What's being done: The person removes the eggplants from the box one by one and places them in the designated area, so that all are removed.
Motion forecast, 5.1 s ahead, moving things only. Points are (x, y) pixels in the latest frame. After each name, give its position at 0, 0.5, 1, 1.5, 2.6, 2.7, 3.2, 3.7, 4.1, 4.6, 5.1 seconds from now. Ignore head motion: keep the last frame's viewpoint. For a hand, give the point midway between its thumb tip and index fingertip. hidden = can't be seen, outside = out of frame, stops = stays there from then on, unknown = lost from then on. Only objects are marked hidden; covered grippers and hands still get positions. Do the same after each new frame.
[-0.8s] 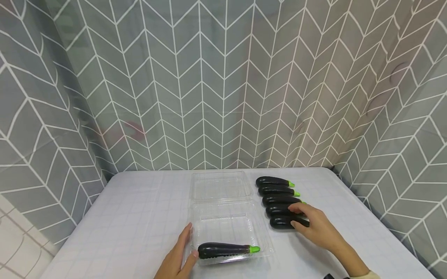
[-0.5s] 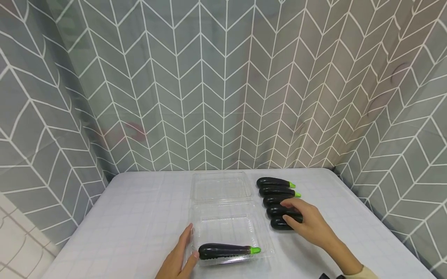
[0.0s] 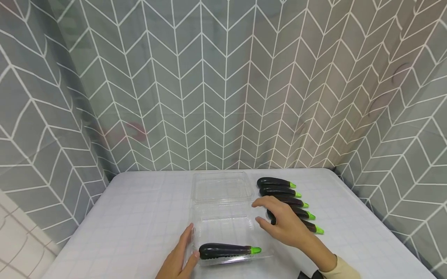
dark purple eggplant with green stem: (228, 250) (228, 250) (228, 250) (228, 250) (229, 240) (229, 240) (229, 238) (233, 230) (235, 226) (244, 221) (255, 220)
right hand: (254, 215) (238, 224) (231, 231) (224, 242) (222, 245) (222, 245) (222, 243) (226, 234) (229, 229) (239, 224) (250, 224)

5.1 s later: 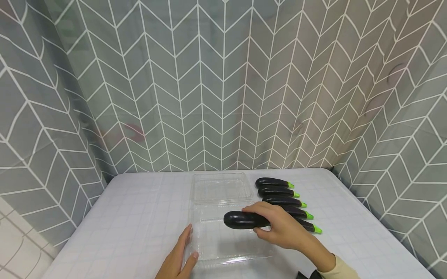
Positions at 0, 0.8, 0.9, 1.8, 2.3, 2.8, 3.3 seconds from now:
dark purple eggplant with green stem: (254, 220) (271, 219) (273, 219) (292, 226) (301, 232) (301, 237) (301, 237)
right hand: (248, 224) (267, 221) (270, 222) (290, 230) (299, 236) (299, 241) (298, 242)

